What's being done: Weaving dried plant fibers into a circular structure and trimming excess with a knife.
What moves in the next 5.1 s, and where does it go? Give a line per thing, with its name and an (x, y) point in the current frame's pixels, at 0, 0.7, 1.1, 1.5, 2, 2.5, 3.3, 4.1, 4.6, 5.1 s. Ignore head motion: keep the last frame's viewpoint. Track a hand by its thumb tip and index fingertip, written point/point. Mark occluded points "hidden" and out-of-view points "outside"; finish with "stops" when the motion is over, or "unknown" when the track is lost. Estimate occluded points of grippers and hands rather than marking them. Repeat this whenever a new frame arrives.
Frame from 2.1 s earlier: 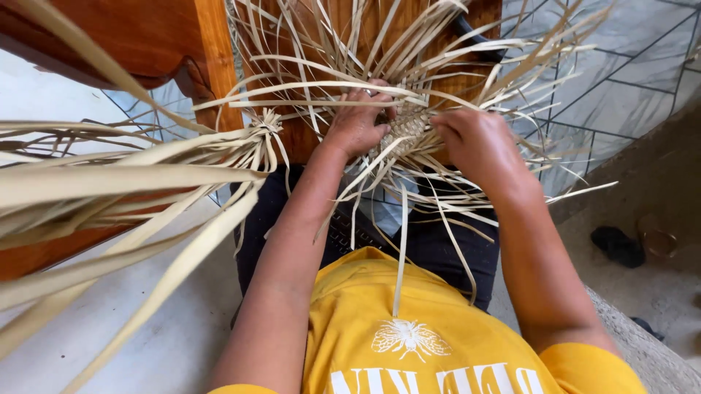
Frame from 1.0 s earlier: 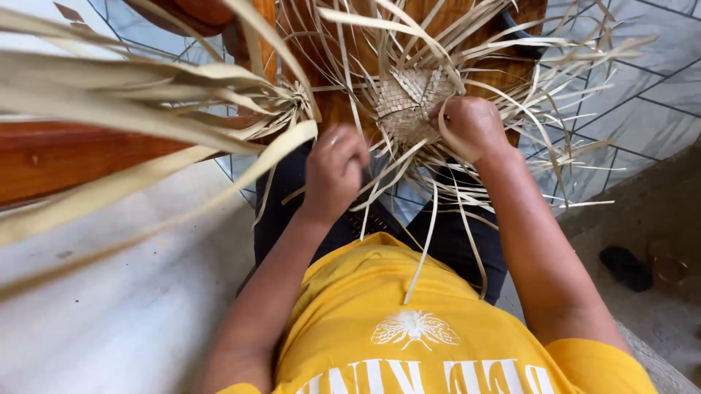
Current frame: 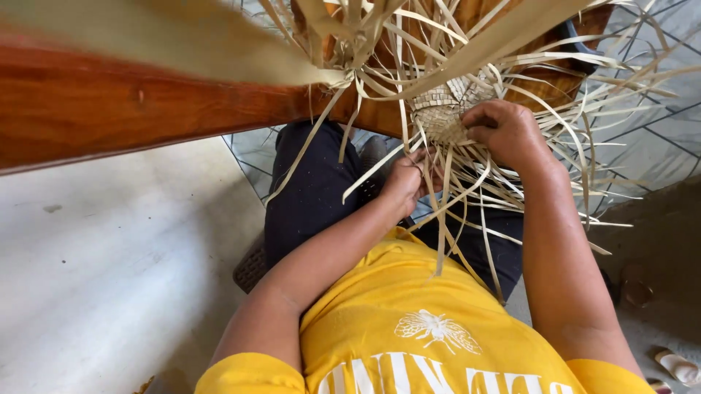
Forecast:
left hand: (430, 157)/(433, 150) (432, 156)/(430, 156) (424, 157)/(426, 157) (440, 161)/(438, 156) (412, 156)/(429, 152) (422, 159)/(425, 157) (397, 158)/(405, 156) (385, 141)/(391, 133) (407, 126)/(399, 125) (426, 142)/(411, 132)
right hand: (469, 140)/(465, 128) (465, 137)/(465, 123) (465, 135)/(464, 123) (465, 133)/(462, 123) (438, 131)/(464, 119) (432, 132)/(466, 111) (455, 121)/(463, 105) (459, 114)/(467, 103) (458, 116)/(467, 105) (441, 141)/(470, 116)

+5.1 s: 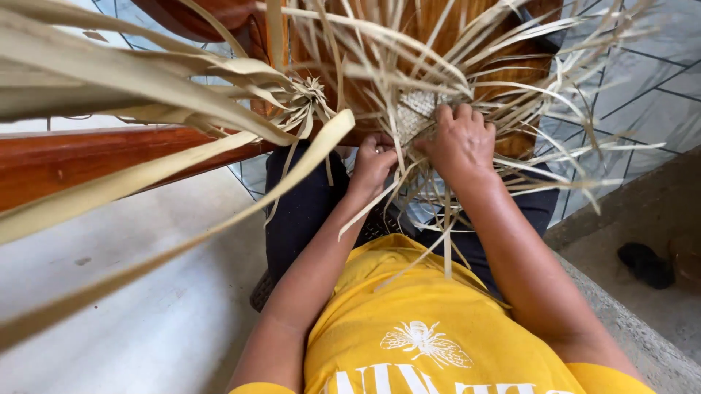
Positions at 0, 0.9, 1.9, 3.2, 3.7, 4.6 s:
left hand: (407, 147)/(393, 140) (394, 151)/(397, 152) (403, 165)/(401, 170) (392, 170)/(396, 173) (391, 167)/(396, 165) (376, 169)/(376, 157)
right hand: (420, 145)/(443, 116) (424, 121)/(443, 103) (409, 151)/(444, 114) (424, 136)/(447, 109) (450, 125)/(444, 106) (420, 135)/(446, 105)

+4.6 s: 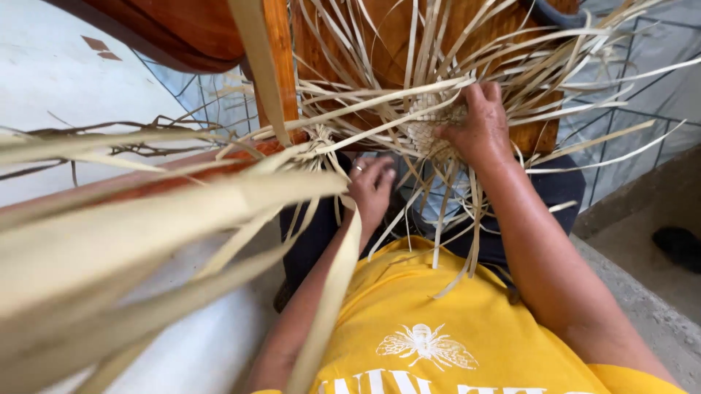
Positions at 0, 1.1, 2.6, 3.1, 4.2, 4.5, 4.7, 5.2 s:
left hand: (389, 170)/(389, 159) (385, 103)/(389, 96) (407, 120)/(404, 124) (391, 120)/(400, 111) (395, 76)/(403, 69) (409, 75)/(420, 74) (404, 79)/(414, 77) (435, 60)/(429, 79)
right hand: (433, 135)/(459, 103) (450, 137)/(456, 101) (450, 112)/(467, 109) (427, 112)/(468, 108) (434, 116)/(460, 104) (446, 93)/(458, 105) (452, 90)/(458, 106) (440, 102)/(453, 112)

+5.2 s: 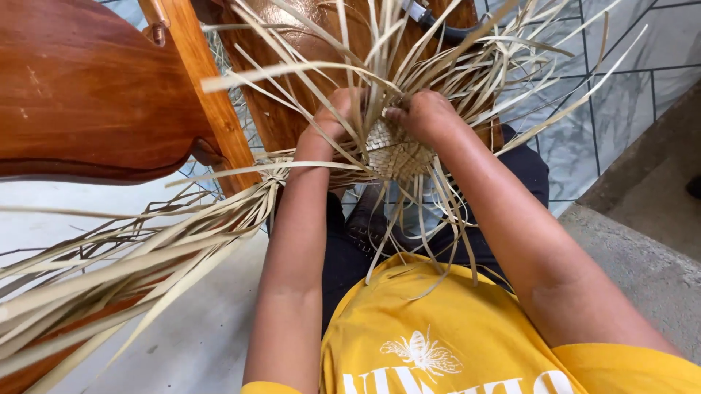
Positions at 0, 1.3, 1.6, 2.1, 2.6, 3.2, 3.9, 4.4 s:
left hand: (368, 93)/(373, 107) (353, 79)/(358, 98) (354, 82)/(357, 102) (342, 78)/(357, 94) (345, 79)/(351, 86) (343, 86)/(353, 93) (341, 200)/(353, 197) (451, 194)/(459, 186)
right hand: (385, 125)/(404, 129) (379, 122)/(409, 127) (380, 123)/(411, 127) (388, 141)/(410, 119) (387, 130)/(409, 126) (393, 141)/(415, 121) (389, 135)/(402, 126) (395, 147)/(408, 122)

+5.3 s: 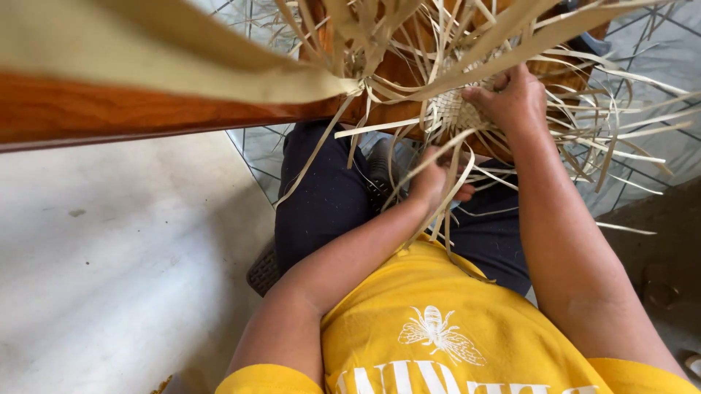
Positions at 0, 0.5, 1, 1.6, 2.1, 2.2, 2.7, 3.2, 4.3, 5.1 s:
left hand: (444, 157)/(459, 158) (445, 175)/(442, 156) (450, 150)/(456, 152) (436, 164)/(440, 162) (438, 167)/(440, 165) (440, 169)/(444, 169) (442, 171)/(445, 175) (386, 138)/(393, 137) (382, 143)/(381, 145) (437, 126)/(467, 108)
right hand: (465, 93)/(499, 86) (457, 109)/(496, 106) (451, 121)/(493, 108) (448, 123)/(491, 102) (460, 115)/(490, 100) (460, 114)/(490, 99) (462, 116)/(490, 100) (457, 110)/(476, 98) (448, 110)/(478, 97) (476, 100)/(481, 100)

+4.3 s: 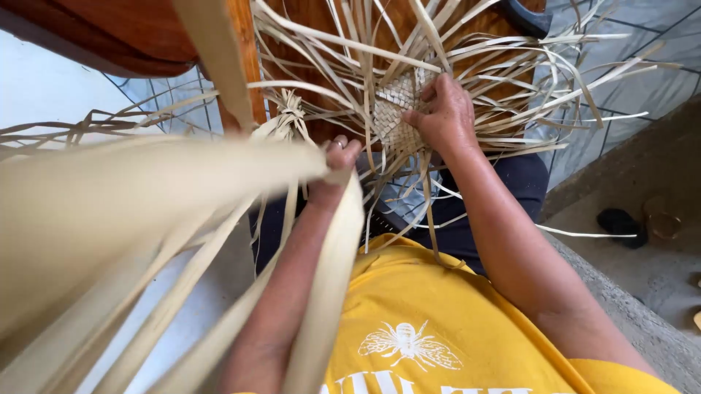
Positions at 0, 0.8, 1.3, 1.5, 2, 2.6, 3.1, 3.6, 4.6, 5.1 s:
left hand: (349, 152)/(349, 155) (386, 146)/(411, 123) (393, 135)/(406, 120) (393, 137)/(407, 116) (396, 141)/(414, 114) (395, 142)/(422, 123) (389, 147)/(416, 126) (392, 147)/(416, 125) (376, 176)/(396, 168) (383, 188)/(391, 159)
right hand: (399, 119)/(426, 100) (420, 110)/(426, 108) (458, 151)/(459, 145) (465, 163)/(467, 164) (485, 148)/(483, 139) (465, 141)/(474, 141) (475, 142)/(478, 147) (475, 149)/(482, 147) (404, 129)/(406, 99) (400, 130)/(410, 95)

